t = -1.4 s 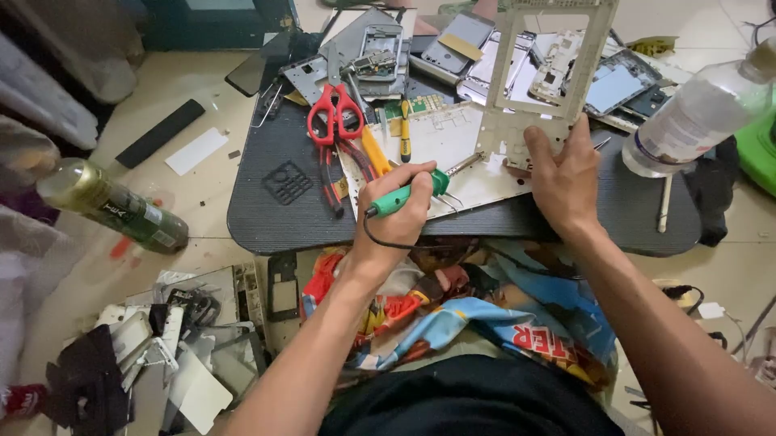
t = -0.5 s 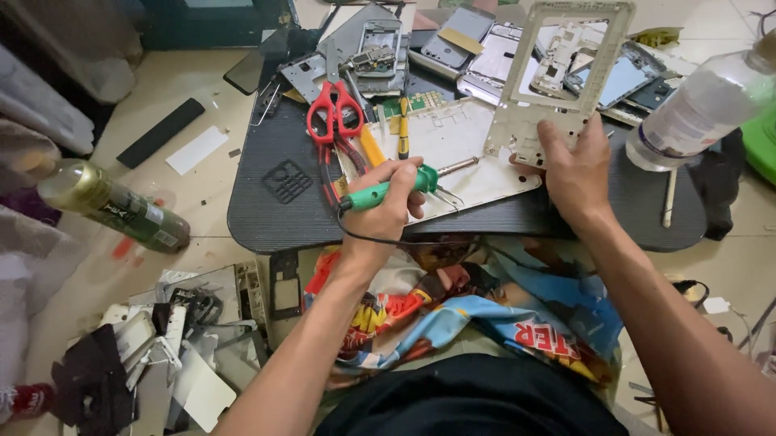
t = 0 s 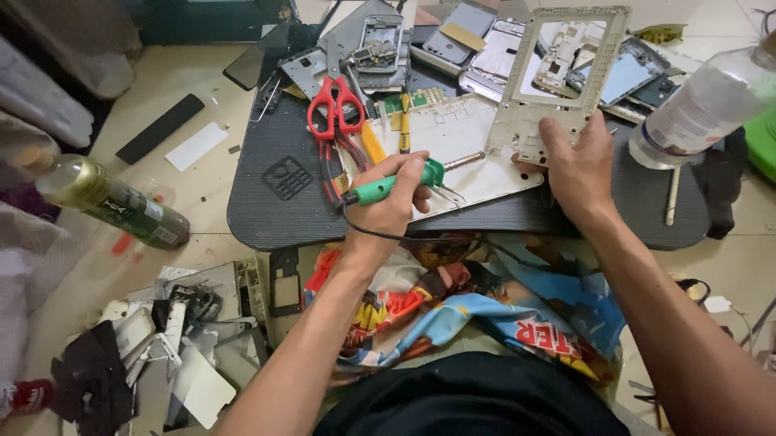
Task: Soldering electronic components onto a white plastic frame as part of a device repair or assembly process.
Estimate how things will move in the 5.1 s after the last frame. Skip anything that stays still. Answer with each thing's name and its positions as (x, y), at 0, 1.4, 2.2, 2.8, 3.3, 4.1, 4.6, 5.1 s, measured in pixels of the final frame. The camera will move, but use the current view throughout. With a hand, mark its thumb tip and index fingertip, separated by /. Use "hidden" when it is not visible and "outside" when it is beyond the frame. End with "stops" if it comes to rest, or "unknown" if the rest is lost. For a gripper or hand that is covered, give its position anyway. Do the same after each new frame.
left hand: (414, 159)/(428, 152) (416, 163)/(433, 160) (419, 164)/(437, 163) (416, 163)/(437, 164) (418, 162)/(438, 162) (417, 159)/(436, 158) (413, 152)/(424, 155) (416, 155)/(430, 158)

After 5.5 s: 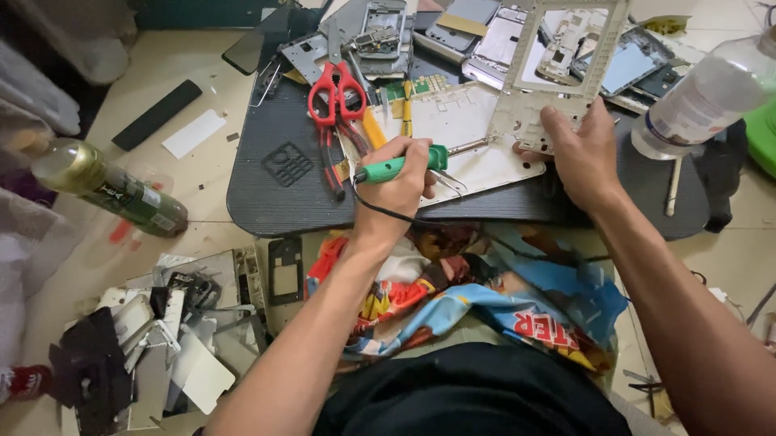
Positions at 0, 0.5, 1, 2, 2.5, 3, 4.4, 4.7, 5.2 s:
right hand: (543, 109)/(557, 101) (546, 110)/(554, 100) (546, 106)/(551, 101) (544, 113)/(556, 106) (548, 110)/(574, 100) (553, 113)/(582, 88) (554, 113)/(585, 85) (555, 115)/(584, 88) (556, 113)/(580, 90)

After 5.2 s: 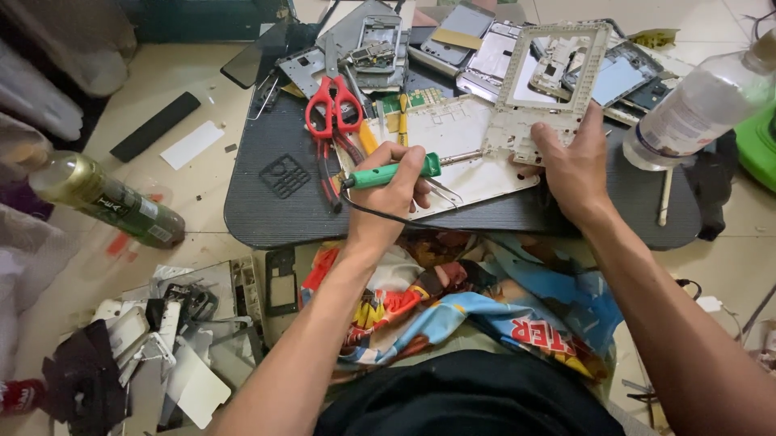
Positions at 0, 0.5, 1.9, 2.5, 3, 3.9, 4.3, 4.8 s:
green soldering iron: (417, 167) (418, 165) (418, 164) (412, 164) (405, 162) (412, 161) (470, 168) (564, 131)
white plastic device frame: (546, 96) (546, 95) (543, 93) (554, 86) (533, 103) (511, 118) (520, 115) (520, 115)
left hand: (418, 150)/(424, 167) (418, 147)/(426, 165) (422, 143)/(429, 167) (412, 147)/(415, 159) (405, 143)/(408, 157) (417, 150)/(416, 148) (471, 189)/(496, 170) (509, 194)/(554, 171)
right hand: (550, 124)/(573, 102) (538, 129)/(566, 102) (541, 127)/(562, 98) (540, 124)/(571, 105) (527, 130)/(584, 96) (525, 131)/(530, 129) (506, 146)/(495, 166) (557, 147)/(562, 139)

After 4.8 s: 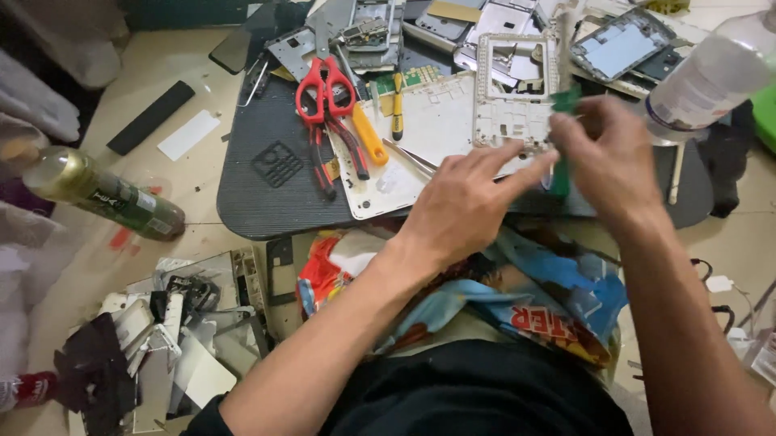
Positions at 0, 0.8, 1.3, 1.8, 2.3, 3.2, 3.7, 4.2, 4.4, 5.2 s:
green soldering iron: (564, 107) (620, 128) stops
white plastic device frame: (515, 91) (515, 91) (515, 91) (515, 91) (515, 91) (514, 94) (504, 101) stops
small metal hand tool: hidden (545, 172) (554, 171) (552, 170) (544, 191) (445, 130) (453, 145) (448, 143) (451, 147) (453, 148)
left hand: (507, 175)/(553, 149) (474, 185)/(477, 167) (471, 181)/(469, 171) (470, 181)/(468, 171) (474, 180)/(471, 171) (433, 136)/(444, 144) (446, 139)/(430, 152) (441, 137)/(425, 146) (444, 141)/(427, 149) (448, 143)/(430, 150)
right hand: (558, 123)/(563, 115) (578, 143)/(597, 131) (564, 191)/(587, 189) (558, 187)/(577, 196) (535, 220)/(546, 200) (487, 150)/(516, 99) (460, 167)/(489, 132) (473, 150)/(486, 114) stops

